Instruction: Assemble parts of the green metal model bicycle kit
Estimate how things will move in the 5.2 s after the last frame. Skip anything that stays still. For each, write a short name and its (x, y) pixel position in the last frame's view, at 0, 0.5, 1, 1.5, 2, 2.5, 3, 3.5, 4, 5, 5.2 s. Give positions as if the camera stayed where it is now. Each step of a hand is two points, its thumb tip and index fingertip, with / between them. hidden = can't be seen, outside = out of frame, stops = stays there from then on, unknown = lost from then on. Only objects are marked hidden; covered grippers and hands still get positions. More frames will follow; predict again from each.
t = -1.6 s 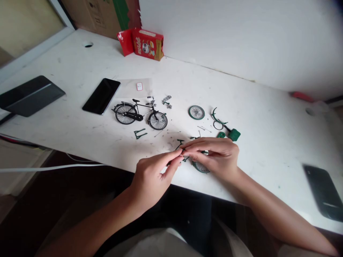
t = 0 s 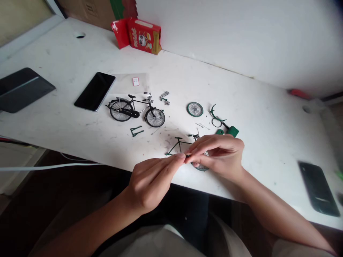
small black-handled screwdriver: (223, 124) (223, 124) (223, 124) (223, 124) (223, 124) (223, 124) (223, 124) (223, 124) (227, 122) (191, 134) (188, 138)
tiny green bicycle fitting: (186, 156) (187, 158) (186, 157) (184, 156) (183, 154) (177, 147) (175, 145) (179, 147) (173, 140) (167, 140) (169, 141)
left hand: (176, 167)/(186, 157) (176, 168)/(188, 158) (175, 162)/(186, 156) (175, 162)/(182, 157) (174, 160)/(184, 152) (174, 158)/(183, 150) (173, 156)/(184, 149) (175, 159)/(178, 149) (176, 150)/(171, 142) (173, 146)/(168, 144) (174, 149)/(170, 146)
right hand: (188, 165)/(193, 156) (190, 166)/(197, 159) (187, 164)/(189, 155) (185, 163)/(186, 153) (185, 158)/(186, 149) (185, 153)/(185, 148) (185, 151)/(182, 149) (183, 149)/(182, 150) (230, 123)/(234, 125) (199, 134)/(198, 135) (198, 136)/(197, 138)

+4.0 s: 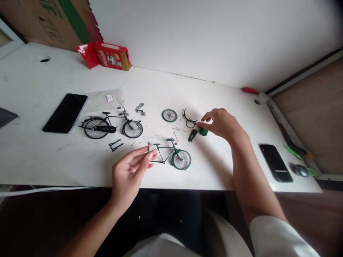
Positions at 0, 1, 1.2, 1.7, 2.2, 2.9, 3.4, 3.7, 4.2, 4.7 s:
small black-handled screwdriver: (197, 122) (161, 139) (160, 144) (160, 144) (169, 135) (179, 128) (171, 131) (171, 131) stops
tiny green bicycle fitting: (150, 147) (143, 148) (145, 149) (146, 149) (151, 139) (162, 131) (156, 130) stops
left hand: (153, 156)/(149, 149) (149, 153)/(145, 152) (150, 155)/(147, 153) (150, 156)/(146, 154) (156, 147)/(153, 141) (166, 138)/(164, 132) (158, 135)/(163, 134) (160, 137)/(165, 136) (160, 139)/(165, 134) (158, 138)/(164, 133)
right hand: (200, 123)/(203, 123) (167, 138)/(168, 139) (168, 140)/(168, 142) (166, 142)/(167, 144) (175, 134)/(175, 135) (184, 124)/(185, 131) (172, 136)/(169, 130) (173, 135)/(169, 132) (175, 134)/(171, 136) (172, 136)/(172, 133)

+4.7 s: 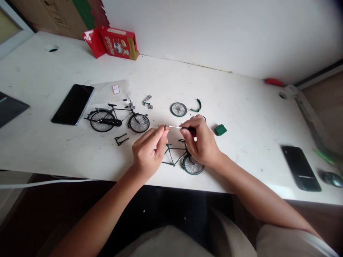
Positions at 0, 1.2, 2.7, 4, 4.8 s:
small black-handled screwdriver: (184, 128) (183, 133) (188, 136) (189, 138) (191, 138)
tiny green bicycle fitting: (164, 127) (168, 129) (170, 132) (171, 133) (154, 143)
left hand: (166, 135)/(173, 129) (168, 135)/(174, 131) (173, 138)/(177, 134) (173, 139)/(178, 135) (154, 148)/(155, 144)
right hand: (182, 133)/(181, 129) (185, 133)/(181, 137) (182, 135)/(180, 139) (180, 140)/(181, 138) (180, 155)/(179, 143)

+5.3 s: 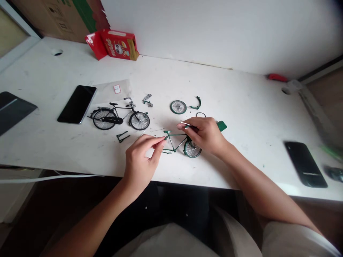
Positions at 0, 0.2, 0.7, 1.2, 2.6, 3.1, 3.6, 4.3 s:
green model bicycle frame with front wheel: (178, 142) (177, 140) (174, 139) (174, 142) (172, 143) (173, 143) (173, 140) (171, 133)
small black-handled screwdriver: (190, 126) (190, 126) (190, 128) (193, 138) (192, 142) (192, 144) (188, 136) (174, 153)
left hand: (164, 142)/(167, 139) (164, 142)/(166, 139) (163, 140)/(164, 138) (161, 145)/(162, 141) (161, 146)/(161, 144) (162, 148)/(160, 142) (164, 146)/(165, 140) (166, 139)/(162, 136)
right hand: (180, 127)/(180, 131) (181, 127)/(181, 132) (183, 129)/(178, 129) (185, 136)/(179, 134) (183, 139)/(175, 137) (183, 138)/(177, 136) (181, 132)/(176, 129) (159, 160)/(165, 153)

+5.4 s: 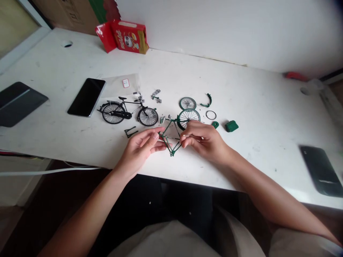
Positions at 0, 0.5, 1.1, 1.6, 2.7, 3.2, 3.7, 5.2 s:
green model bicycle frame with front wheel: (174, 131) (169, 133) (165, 132) (163, 132) (169, 125) (167, 127) (166, 129) (165, 131)
small black-handled screwdriver: (195, 137) (185, 134) (185, 147) (190, 141) (196, 147) (188, 142) (186, 144) (186, 146)
left hand: (159, 133)/(164, 129) (161, 141)/(163, 131) (165, 144)/(161, 132) (164, 144)/(157, 131) (175, 139)/(163, 130) (167, 139)/(161, 130) (169, 144)/(162, 134) (168, 147)/(161, 134)
right hand: (180, 143)/(182, 143) (173, 142)/(173, 138) (168, 154)/(171, 144) (171, 146)/(173, 144) (179, 145)/(182, 146) (172, 147)/(175, 146) (170, 148)/(174, 149) (171, 151)/(174, 152)

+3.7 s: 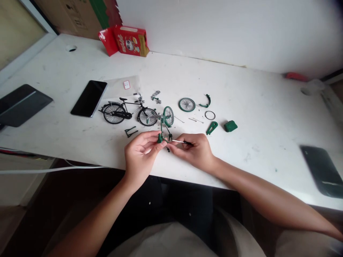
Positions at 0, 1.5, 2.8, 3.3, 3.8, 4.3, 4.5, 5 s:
green model bicycle frame with front wheel: (165, 128) (163, 130) (165, 132) (164, 131) (161, 130) (161, 129) (161, 130) (167, 121)
small black-handled screwdriver: (184, 143) (184, 145) (182, 150) (185, 138) (185, 138) (183, 138) (183, 139) (186, 134)
left hand: (167, 143)/(161, 133) (167, 146)/(160, 134) (162, 149)/(162, 141) (163, 150)/(162, 140) (162, 149)/(158, 139) (161, 149)/(158, 139) (161, 149)/(158, 139) (167, 139)/(164, 129)
right hand: (169, 147)/(173, 148) (169, 150)/(173, 151) (170, 154)/(171, 154) (182, 142)/(169, 140) (183, 142)/(180, 136) (182, 141)/(179, 138) (179, 141)/(178, 138) (182, 140)/(181, 132)

